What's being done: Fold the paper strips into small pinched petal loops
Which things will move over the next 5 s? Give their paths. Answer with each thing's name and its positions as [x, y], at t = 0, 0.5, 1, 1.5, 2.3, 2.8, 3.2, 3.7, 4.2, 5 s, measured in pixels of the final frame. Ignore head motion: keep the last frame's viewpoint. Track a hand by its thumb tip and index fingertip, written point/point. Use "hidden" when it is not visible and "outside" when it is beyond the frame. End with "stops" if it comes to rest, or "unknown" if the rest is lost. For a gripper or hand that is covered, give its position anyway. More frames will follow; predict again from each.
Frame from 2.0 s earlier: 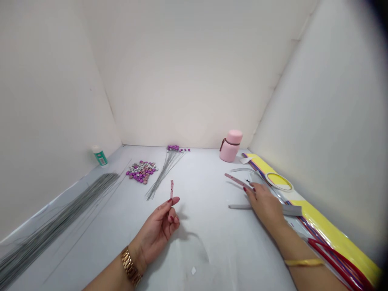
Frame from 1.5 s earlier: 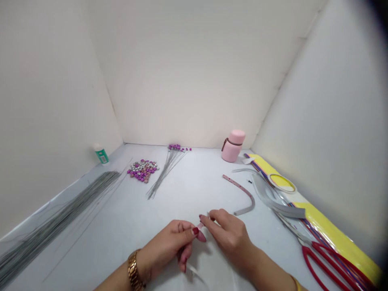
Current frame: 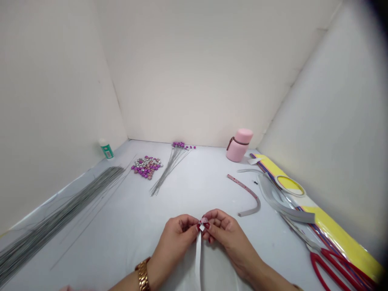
pink patterned paper strip: [198, 255] [206, 257] [202, 224] [199, 229] [205, 240] [206, 218] [207, 217] [209, 216] [211, 214] [213, 210]
left hand: [202, 225]/[206, 231] [203, 222]/[203, 230] [193, 208]/[193, 218] [196, 213]/[197, 220] [199, 233]/[206, 247] [201, 232]/[202, 250] [201, 236]/[207, 247] [202, 235]/[207, 245] [203, 234]/[209, 242] [202, 231]/[206, 239]
right hand: [204, 221]/[204, 221] [205, 222]/[204, 221] [212, 226]/[206, 228] [199, 232]/[201, 250] [212, 212]/[214, 220] [208, 215]/[207, 229] [207, 216]/[208, 231] [206, 216]/[207, 233] [207, 217]/[208, 234] [206, 218]/[209, 236]

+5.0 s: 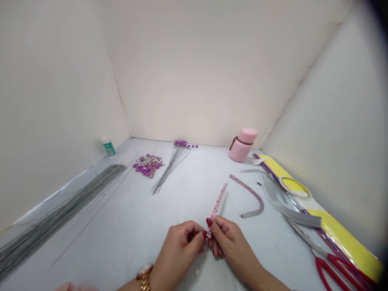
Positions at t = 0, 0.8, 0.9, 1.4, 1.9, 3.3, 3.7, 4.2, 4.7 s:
pink patterned paper strip: [215, 211] [225, 206] [221, 206] [222, 209] [208, 212] [208, 213] [202, 213] [204, 218] [202, 249]
left hand: [203, 231]/[207, 239] [211, 238]/[211, 241] [208, 236]/[211, 240] [209, 239]/[212, 238] [207, 236]/[213, 236] [204, 237]/[212, 248] [205, 230]/[205, 238] [201, 225]/[202, 235] [200, 227]/[206, 225]
right hand: [207, 218]/[210, 236] [211, 223]/[216, 240] [209, 222]/[213, 240] [212, 226]/[216, 243] [208, 220]/[211, 239] [208, 222]/[209, 236] [211, 227]/[203, 222] [204, 226]/[200, 233] [201, 228]/[198, 237]

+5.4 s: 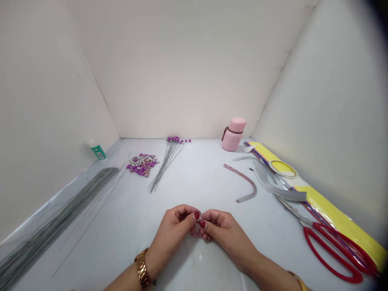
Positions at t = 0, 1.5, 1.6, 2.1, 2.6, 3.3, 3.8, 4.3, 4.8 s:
pink patterned paper strip: [199, 224] [204, 232] [204, 233] [202, 231] [201, 231] [201, 225] [208, 235] [207, 231] [205, 227]
right hand: [200, 220]/[198, 227] [200, 218]/[197, 222] [200, 218]/[198, 224] [203, 212]/[203, 227] [201, 217]/[200, 225] [200, 222]/[201, 225] [202, 218]/[202, 227] [203, 215]/[201, 223] [202, 215]/[200, 222]

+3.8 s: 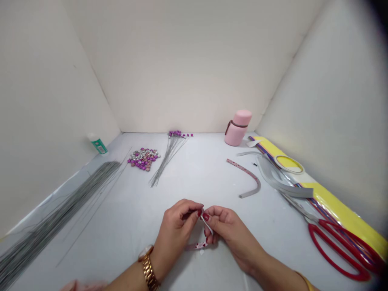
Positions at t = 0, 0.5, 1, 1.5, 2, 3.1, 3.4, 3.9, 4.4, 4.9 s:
pink patterned paper strip: [210, 230] [209, 227] [207, 222] [205, 222] [208, 224] stops
left hand: [197, 211]/[204, 210] [201, 213]/[207, 212] [204, 213]/[205, 208] [204, 211]/[203, 206] [204, 215]/[206, 208] [201, 208]/[204, 211] [199, 209]/[202, 209] [200, 216]/[209, 212] [206, 210]/[211, 215] [202, 210]/[207, 214]
right hand: [203, 213]/[204, 222] [205, 211]/[203, 218] [204, 210]/[201, 217] [203, 213]/[198, 217] [206, 209]/[203, 222] [202, 213]/[199, 223] [200, 216]/[199, 224] [205, 211]/[200, 218] [202, 213]/[201, 220] [204, 212]/[202, 224]

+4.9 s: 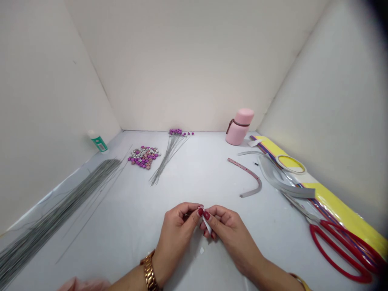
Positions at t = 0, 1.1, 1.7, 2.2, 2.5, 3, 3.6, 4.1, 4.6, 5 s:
pink patterned paper strip: [207, 225] [207, 230] [202, 216] [206, 225] [205, 221] [210, 224] [205, 214] [207, 222] [205, 220] [204, 215]
left hand: [202, 210]/[208, 213] [204, 211]/[207, 211] [200, 207]/[201, 205] unknown

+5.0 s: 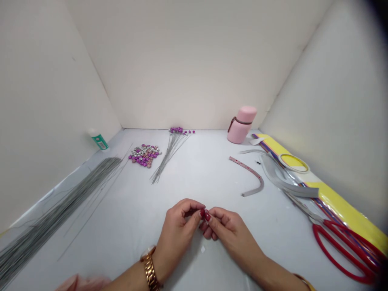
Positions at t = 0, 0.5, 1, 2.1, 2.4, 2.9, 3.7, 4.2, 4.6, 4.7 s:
left hand: [203, 211]/[206, 212] [205, 207]/[205, 209] [206, 209]/[205, 211] [205, 209]/[207, 207] [205, 208]/[207, 206] [206, 209]/[209, 208] [204, 207]/[203, 205] [207, 211]/[207, 206] [210, 218]/[212, 212] [206, 214]/[209, 214]
right hand: [204, 212]/[203, 227] [204, 217]/[201, 230] [204, 218]/[203, 231] [211, 217]/[206, 210] [211, 215]/[207, 211] [210, 216]/[207, 213] [208, 212]/[208, 217] [207, 211]/[208, 218] [211, 204]/[211, 212] [209, 206]/[209, 213]

